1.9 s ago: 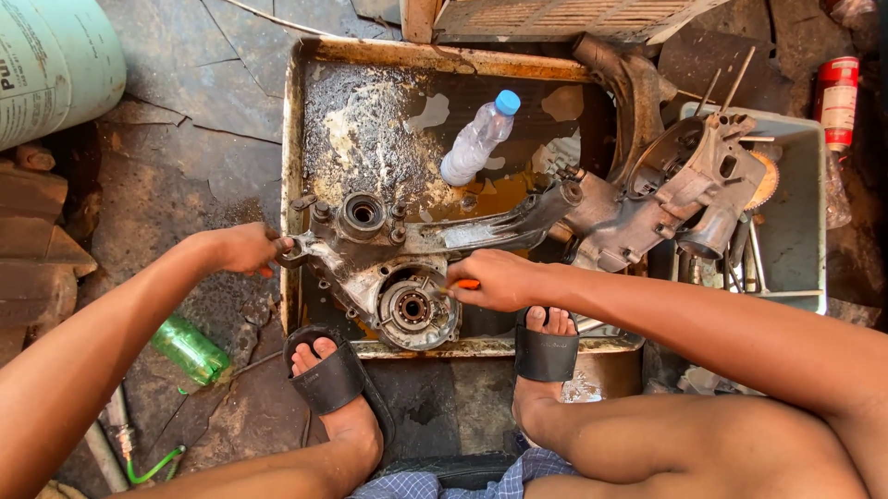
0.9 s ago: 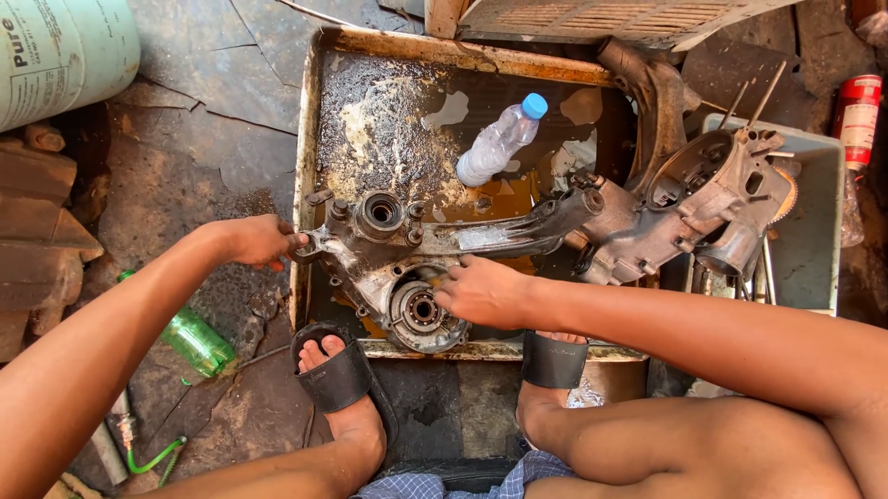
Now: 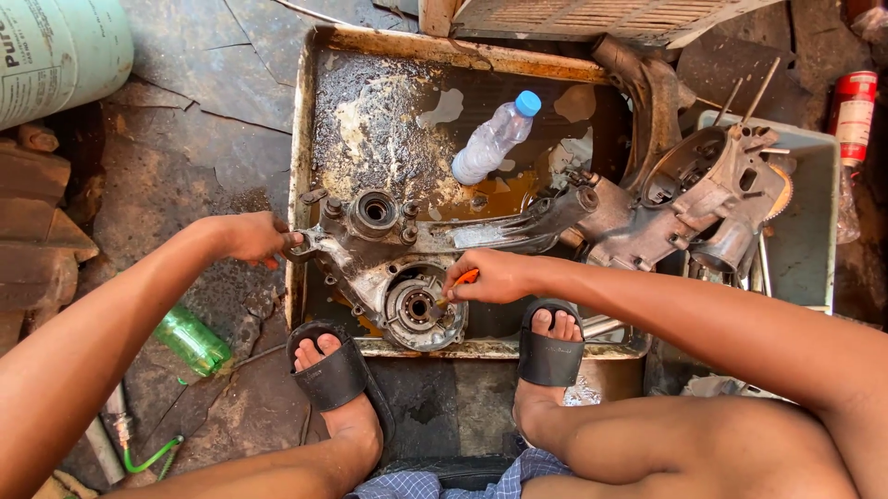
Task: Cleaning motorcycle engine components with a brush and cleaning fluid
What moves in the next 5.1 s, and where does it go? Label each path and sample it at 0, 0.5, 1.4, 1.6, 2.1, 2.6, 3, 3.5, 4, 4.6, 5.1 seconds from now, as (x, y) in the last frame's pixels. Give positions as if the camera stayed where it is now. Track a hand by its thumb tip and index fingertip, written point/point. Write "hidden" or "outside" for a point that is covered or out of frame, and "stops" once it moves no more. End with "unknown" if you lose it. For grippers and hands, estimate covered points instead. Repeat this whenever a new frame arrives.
small brush with orange handle: (463, 280) (461, 300) (447, 322) (445, 310) (437, 281) (465, 254) (462, 270) (451, 299) (444, 276) (441, 280) (432, 278)
right hand: (447, 297)/(443, 298) (451, 309)/(454, 310) (452, 330)/(461, 331) (449, 318)/(455, 311) (450, 293)/(450, 293) (457, 260)/(458, 258) (458, 271)/(458, 275) (444, 302)/(441, 307) (435, 285)/(434, 282) (429, 297)/(422, 298) (414, 293)/(410, 294)

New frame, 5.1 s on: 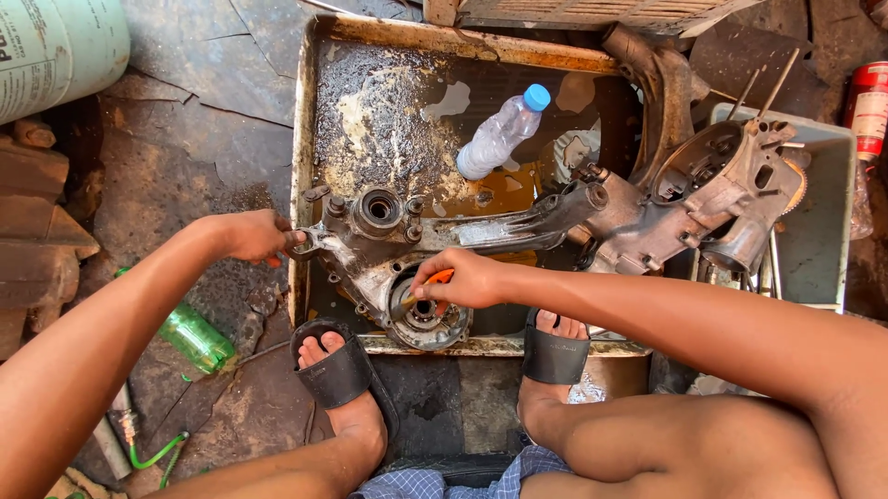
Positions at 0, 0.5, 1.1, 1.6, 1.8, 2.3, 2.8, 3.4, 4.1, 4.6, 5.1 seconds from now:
long metal engine casing with round bearing housing: (420, 244) (419, 245) (421, 245) (421, 245) (421, 246) (421, 246) (421, 244) (421, 244) (421, 246) (401, 241) (393, 235)
small brush with orange handle: (436, 279) (441, 268) (430, 275) (434, 267) (432, 278) (454, 261) (436, 280) (450, 273) (461, 291) (402, 280) (371, 280)
right hand: (418, 294)/(413, 295) (423, 275)/(417, 279) (413, 288)/(408, 292) (420, 276)/(411, 275) (419, 291)/(409, 290) (442, 271)/(434, 271) (420, 300)/(412, 303) (432, 290)/(432, 287) (453, 307)/(454, 305) (399, 279)/(403, 283) (379, 277)/(381, 281)

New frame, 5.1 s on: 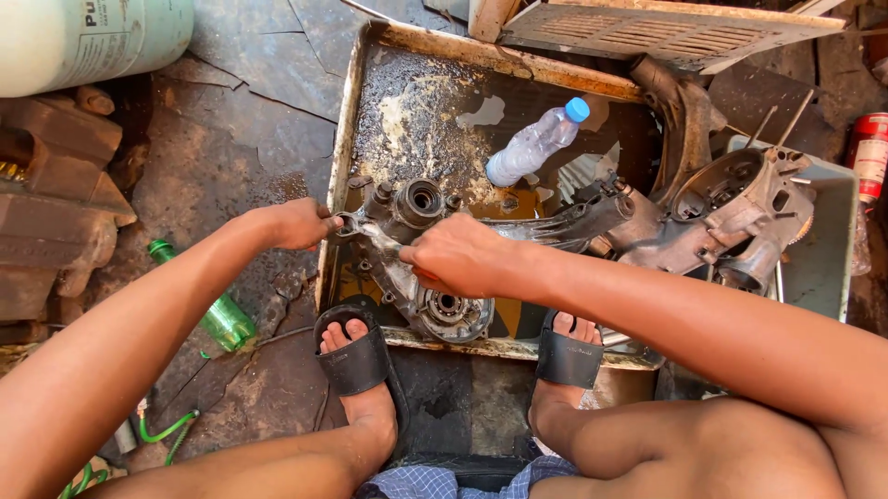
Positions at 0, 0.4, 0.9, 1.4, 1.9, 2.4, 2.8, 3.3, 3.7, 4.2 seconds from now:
long metal engine casing with round bearing housing: (422, 231) (420, 231) (421, 244) (427, 236) (425, 237) (423, 237) (424, 236) (426, 235) (409, 261) (400, 262)
small brush with orange handle: (415, 263) (426, 258) (446, 273) (435, 274) (443, 272) (434, 265) (438, 274) (435, 270) (413, 247) (396, 233)
left hand: (337, 222)/(328, 235) (335, 216)/(324, 227) (324, 258)/(317, 226) (314, 254)/(334, 214) (329, 265)/(351, 229) (307, 271)/(344, 236) (311, 263)/(347, 231) (306, 256)/(346, 228) (306, 264)/(343, 232) (299, 268)/(342, 228)
right hand: (423, 261)/(422, 266) (429, 262)/(431, 264) (460, 271)/(454, 268) (442, 288)/(447, 281) (432, 279)/(446, 272) (429, 270)/(435, 272) (441, 277)/(444, 276) (432, 274)/(435, 274) (402, 256)/(405, 260) (386, 243)/(385, 242)

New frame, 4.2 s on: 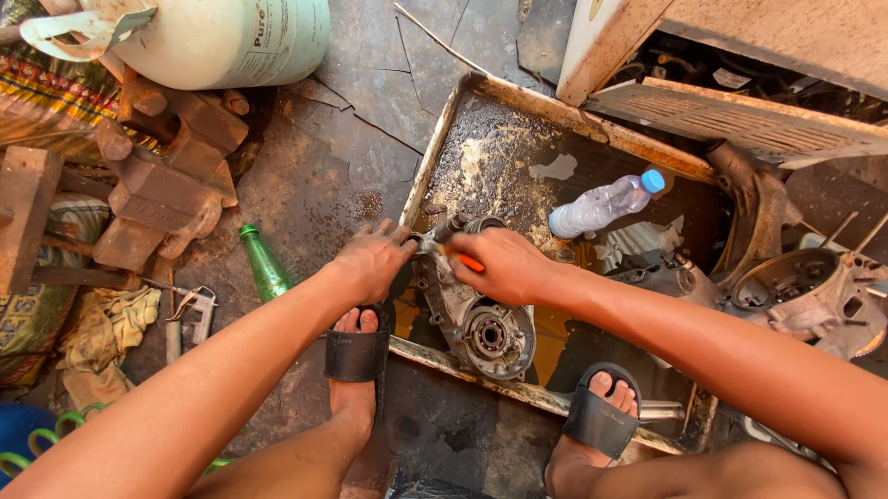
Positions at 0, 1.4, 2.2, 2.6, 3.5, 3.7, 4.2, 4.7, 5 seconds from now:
long metal engine casing with round bearing housing: (458, 288) (462, 293) (477, 260) (483, 259) (490, 263) (487, 255) (492, 282) (501, 284) (500, 284)
small brush with orange handle: (466, 261) (464, 263) (444, 302) (438, 299) (447, 303) (448, 289) (483, 346) (661, 290) (754, 286)
left hand: (369, 274)/(412, 247) (389, 255)/(397, 262) (392, 251)/(395, 258) (413, 247)/(417, 220) (416, 244)/(418, 239) (414, 244)/(418, 239) (414, 230)/(391, 253) (409, 232)/(384, 257) (401, 238)/(381, 263)
right hand: (456, 267)/(454, 267) (457, 270)/(454, 273) (446, 316)/(456, 311) (435, 306)/(449, 305) (445, 310)/(451, 314) (442, 295)/(447, 292) (474, 352)/(486, 343) (646, 281)/(645, 293) (739, 269)/(714, 263)

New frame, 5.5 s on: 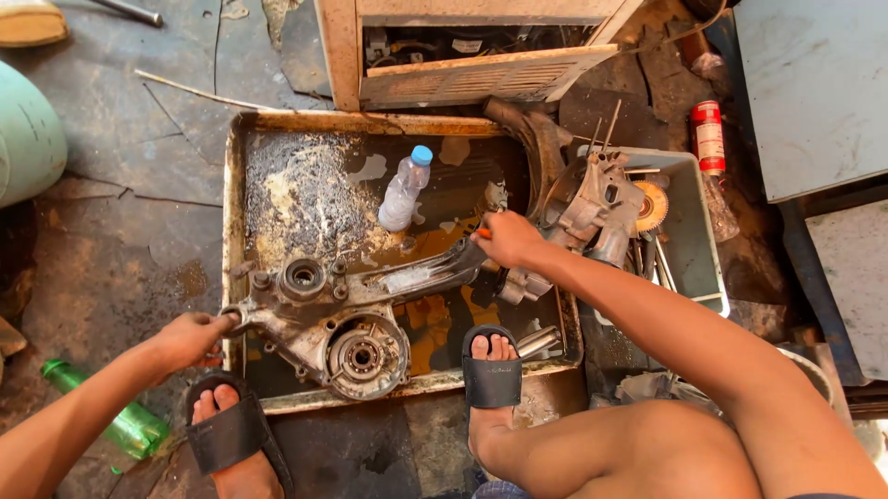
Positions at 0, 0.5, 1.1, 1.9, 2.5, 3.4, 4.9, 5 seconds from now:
long metal engine casing with round bearing housing: (354, 301) (333, 308) (331, 310) (299, 312) (234, 324) (254, 277) (300, 277) (300, 271)
small brush with orange handle: (481, 233) (457, 231) (453, 214) (441, 231) (412, 246) (406, 264) (408, 215) (411, 214)
left hand: (237, 313)/(235, 338) (207, 344)/(207, 363) (206, 343)/(206, 366) (155, 347)/(137, 394) (97, 338)/(60, 364) (169, 228)/(105, 287) (301, 187)/(221, 212) (307, 187)/(232, 217)
right hand: (470, 238)/(488, 244) (447, 236)/(467, 233) (446, 218)/(455, 211) (432, 234)/(440, 226) (399, 248)/(408, 245) (389, 268)/(394, 256) (371, 208)/(369, 181) (378, 207)/(386, 174)

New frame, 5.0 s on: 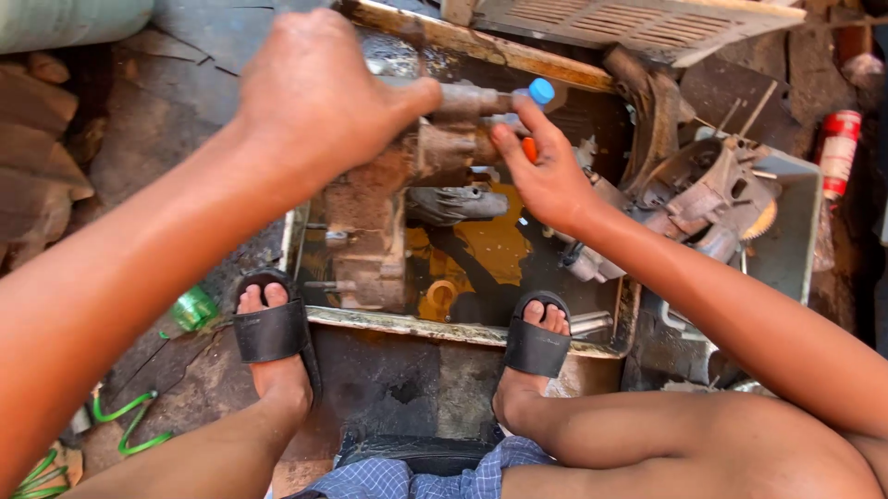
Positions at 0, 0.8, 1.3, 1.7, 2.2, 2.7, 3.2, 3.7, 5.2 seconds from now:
long metal engine casing with round bearing housing: (398, 180) (426, 157) (372, 172) (388, 150) (395, 176) (411, 144) (408, 144) (403, 140) (407, 134)
small brush with orange handle: (529, 148) (592, 172) (576, 161) (563, 152) (544, 139) (534, 131) (518, 137) (477, 199) (475, 160)
left hand: (438, 84)/(347, 98) (479, 163)/(459, 150) (465, 134)/(489, 147) (497, 111)/(507, 135) (443, 65)/(398, 66) (437, 67)/(361, 24) (414, 89)/(428, 14) (426, 99)/(374, 68) (418, 57)/(402, 31)
right hand: (499, 130)/(510, 95) (558, 163)/(560, 160) unknown

